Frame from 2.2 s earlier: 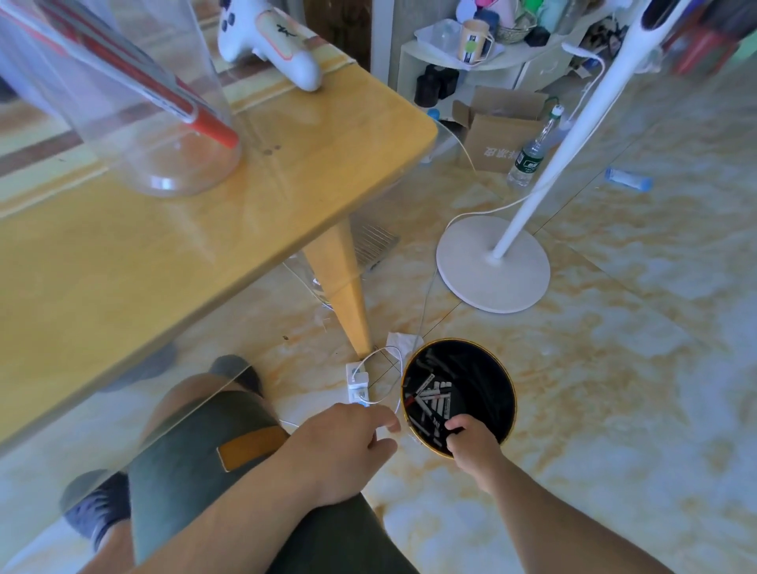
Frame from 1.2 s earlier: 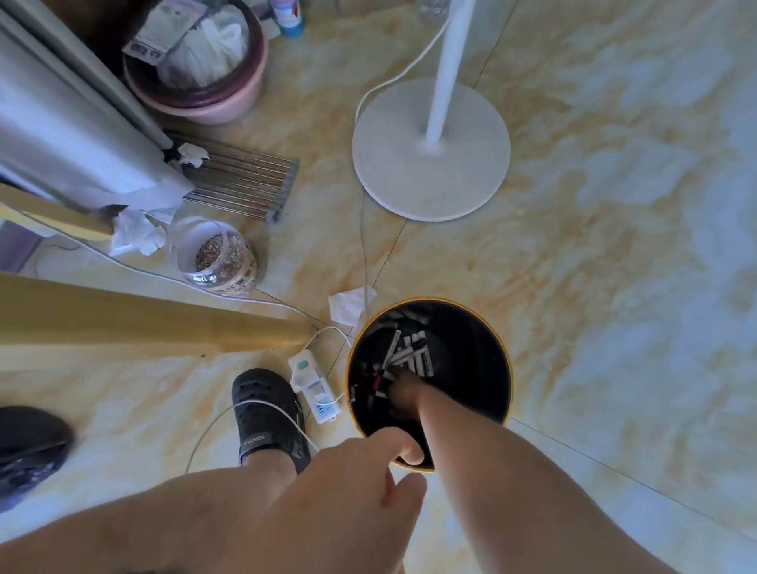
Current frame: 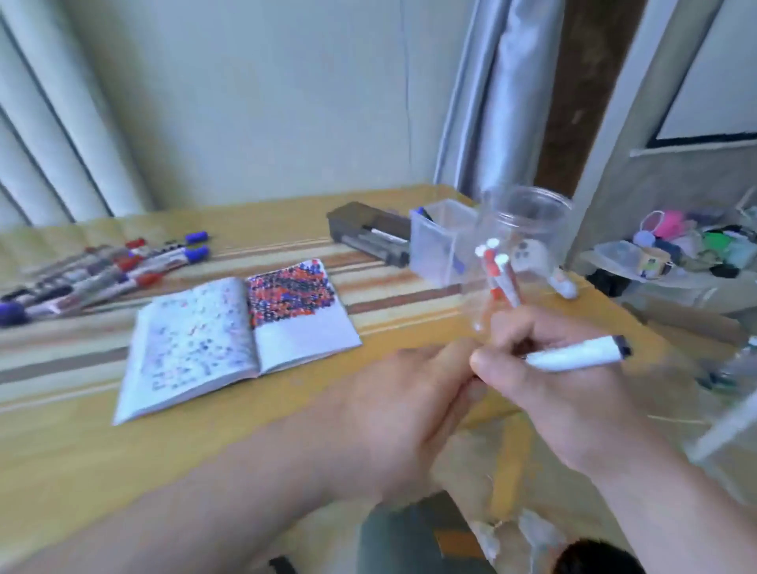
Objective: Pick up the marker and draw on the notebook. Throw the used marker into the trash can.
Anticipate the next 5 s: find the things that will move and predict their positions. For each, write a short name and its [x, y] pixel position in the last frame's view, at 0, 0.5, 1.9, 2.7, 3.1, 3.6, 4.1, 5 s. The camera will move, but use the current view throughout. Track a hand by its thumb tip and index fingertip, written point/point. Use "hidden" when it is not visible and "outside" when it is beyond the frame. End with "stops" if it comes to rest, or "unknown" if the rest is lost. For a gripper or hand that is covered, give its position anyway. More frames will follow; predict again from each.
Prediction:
black marker with dark label: [556, 357] [366, 232] [337, 260] [295, 294] [567, 458] outside outside hidden
left hand: [487, 379]/[486, 375] [285, 276]/[281, 245] [279, 307]/[265, 266] [309, 318]/[302, 293] [538, 477]/[555, 442] outside outside [278, 326]/[296, 325]
right hand: [484, 358]/[507, 374] [332, 199]/[318, 227] [318, 270]/[314, 266] [300, 308]/[308, 298] [524, 465]/[551, 453] outside outside [354, 322]/[343, 316]

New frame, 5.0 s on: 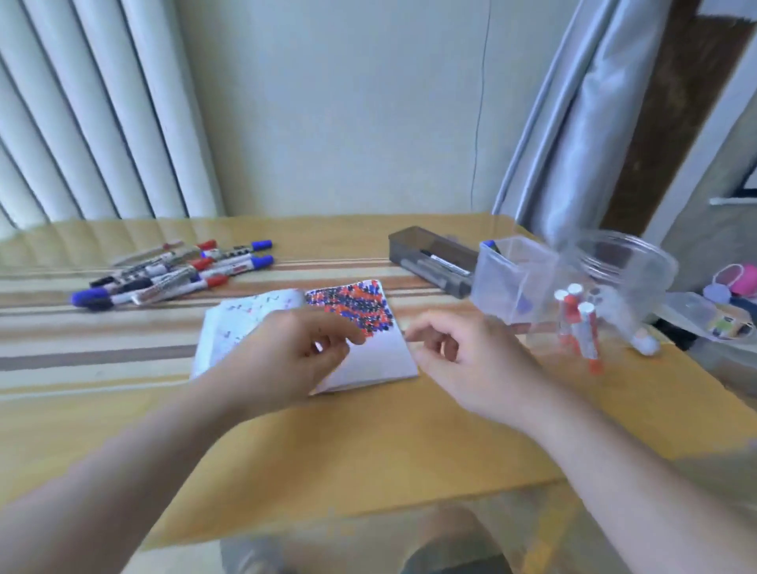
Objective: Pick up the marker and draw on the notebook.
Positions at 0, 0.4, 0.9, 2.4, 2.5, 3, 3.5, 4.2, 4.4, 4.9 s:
white marker with red cap and red end: [183, 289] [183, 289] [232, 268] [340, 278] [372, 262] [411, 301] [409, 308] [412, 306] [410, 305] [361, 304]
white whiteboard marker with black cap: [121, 299] [121, 299] [127, 299] [150, 296] stops
left hand: [342, 346]/[360, 348] [198, 288]/[195, 266] [230, 268]/[218, 279] [316, 301]/[324, 282] [326, 326]/[323, 283] [340, 360]/[347, 313] [340, 354]/[356, 332] [341, 353]/[357, 329] [335, 349]/[344, 313] [316, 325]/[322, 313]
right hand: [419, 353]/[409, 346] [346, 306]/[342, 307] [343, 302]/[339, 304] [335, 275]/[311, 275] [357, 265]/[343, 273] [385, 317]/[394, 318] [385, 323]/[396, 323] [388, 323]/[396, 324] [383, 322]/[397, 324] [385, 294]/[352, 302]

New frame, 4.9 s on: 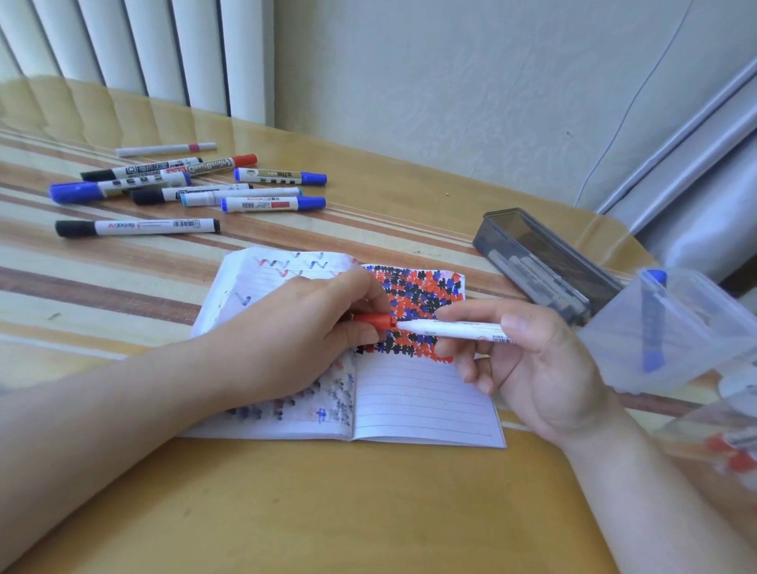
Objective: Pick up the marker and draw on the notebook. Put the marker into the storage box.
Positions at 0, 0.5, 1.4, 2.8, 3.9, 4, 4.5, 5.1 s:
white marker with red cap and red end: [461, 330] [431, 330] outside hidden hidden hidden hidden hidden
red marker with red label: hidden hidden hidden outside [469, 291] [479, 290] [549, 336] [530, 347]
left hand: [372, 327]/[386, 313] [388, 326]/[396, 319] [370, 432]/[421, 350] outside [420, 293]/[419, 300] [430, 293]/[430, 303] [422, 386]/[424, 316] [424, 386]/[427, 316]
right hand: [500, 322]/[438, 314] [446, 328]/[442, 326] outside [344, 353]/[351, 332] [423, 271]/[410, 259] [432, 272]/[416, 260] [486, 329]/[493, 335] [482, 350]/[501, 357]

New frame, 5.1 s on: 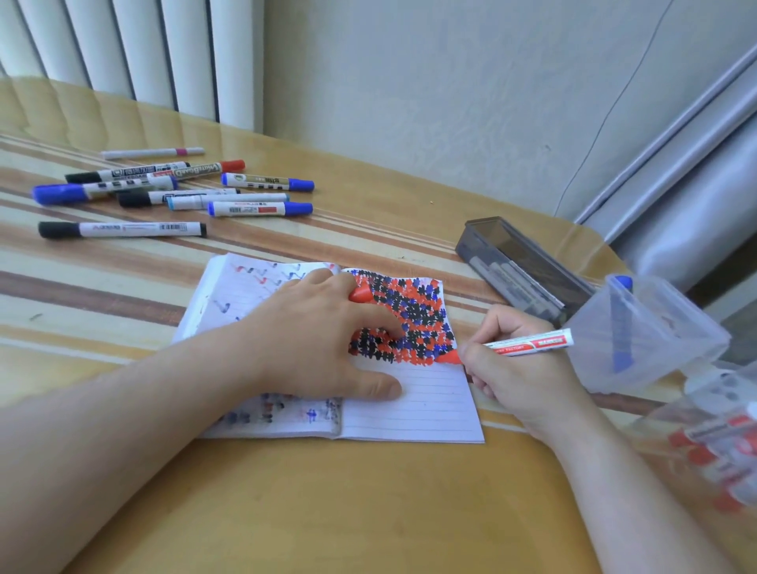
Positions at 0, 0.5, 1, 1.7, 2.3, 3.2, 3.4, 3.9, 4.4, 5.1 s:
red marker with red label: [506, 348] [513, 347] [513, 342] [474, 326] [418, 356] outside outside hidden hidden hidden
white whiteboard marker with black cap: [123, 230] [123, 230] [123, 230] [123, 230] [123, 230] [123, 230] [123, 230] [48, 218] [346, 197] [446, 289]
left hand: [404, 386]/[409, 319] [404, 385]/[409, 318] [408, 384]/[410, 318] [391, 325]/[396, 311] [433, 379]/[420, 350] [401, 387]/[414, 361] [398, 388]/[413, 368] [240, 238]/[250, 222] [330, 229]/[359, 204] [399, 313]/[407, 320]
right hand: [461, 351]/[479, 358] [465, 351]/[483, 358] [467, 344]/[489, 356] [534, 318]/[456, 313] [416, 354]/[421, 336] outside outside [394, 320]/[388, 307] [374, 325]/[374, 284] [415, 286]/[381, 261]

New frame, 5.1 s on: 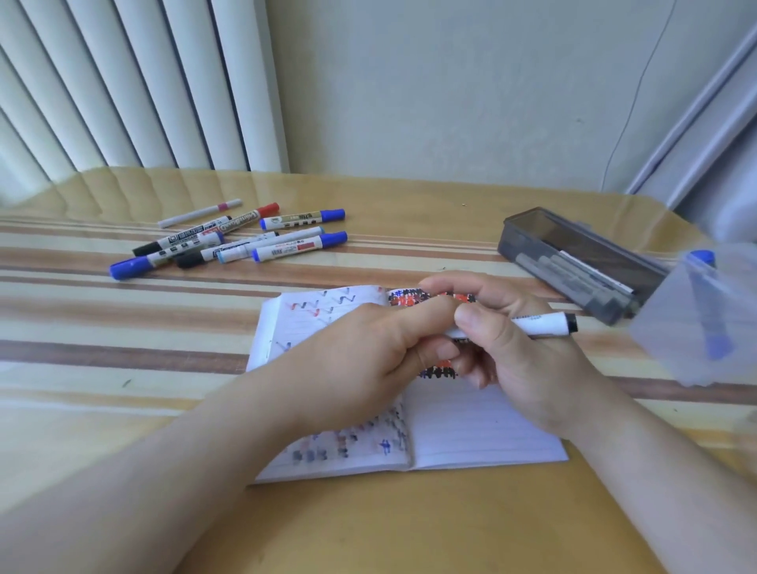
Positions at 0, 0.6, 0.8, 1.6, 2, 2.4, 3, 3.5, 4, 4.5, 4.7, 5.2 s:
white whiteboard marker with black cap: [503, 328] [572, 325] [616, 384] [595, 359] [598, 360] [602, 358] [601, 349] [537, 352] [515, 352] [464, 379] [465, 382] [562, 235]
left hand: [451, 335]/[461, 340] [478, 379]/[440, 305] [477, 420]/[468, 337] [480, 419]/[468, 342] [481, 419]/[468, 343] [483, 419]/[472, 342] [432, 349]/[430, 297] [443, 363]/[450, 305] [442, 356]/[457, 312] [495, 425]/[462, 379] [483, 418]/[458, 377] [322, 279]/[327, 262]
right hand: [464, 308]/[424, 287] [550, 274]/[486, 288] [517, 368]/[549, 373] [520, 364]/[549, 372] [525, 367]/[553, 372] [522, 365]/[554, 373] [559, 341]/[532, 328] [562, 347]/[521, 343] [528, 357]/[510, 340] [473, 376]/[479, 372] [466, 390]/[463, 372] [592, 244]/[565, 220]

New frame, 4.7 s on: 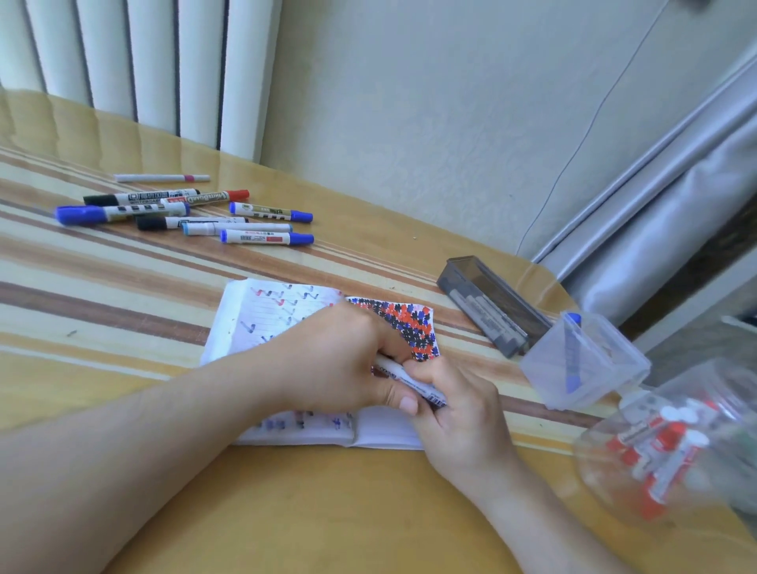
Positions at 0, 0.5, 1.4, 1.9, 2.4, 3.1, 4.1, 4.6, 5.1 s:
white whiteboard marker with black cap: [407, 380] [488, 283] [500, 307] stops
blue marker with gold and red label: [267, 238] [267, 238] [339, 252] [433, 334] [441, 343] [487, 347] [415, 360] stops
left hand: [421, 406]/[402, 375] [294, 273]/[300, 259] [329, 259]/[319, 250] [413, 346]/[409, 316] [413, 344]/[412, 354] [388, 405]/[388, 334] [372, 407]/[374, 342] stops
right hand: [405, 387]/[408, 371] [508, 293]/[492, 271] [426, 322]/[423, 293] [419, 319]/[424, 318] [411, 328]/[427, 334] [436, 352]/[454, 344] [372, 364]/[390, 370] [378, 364]/[393, 369] [379, 366]/[397, 372]

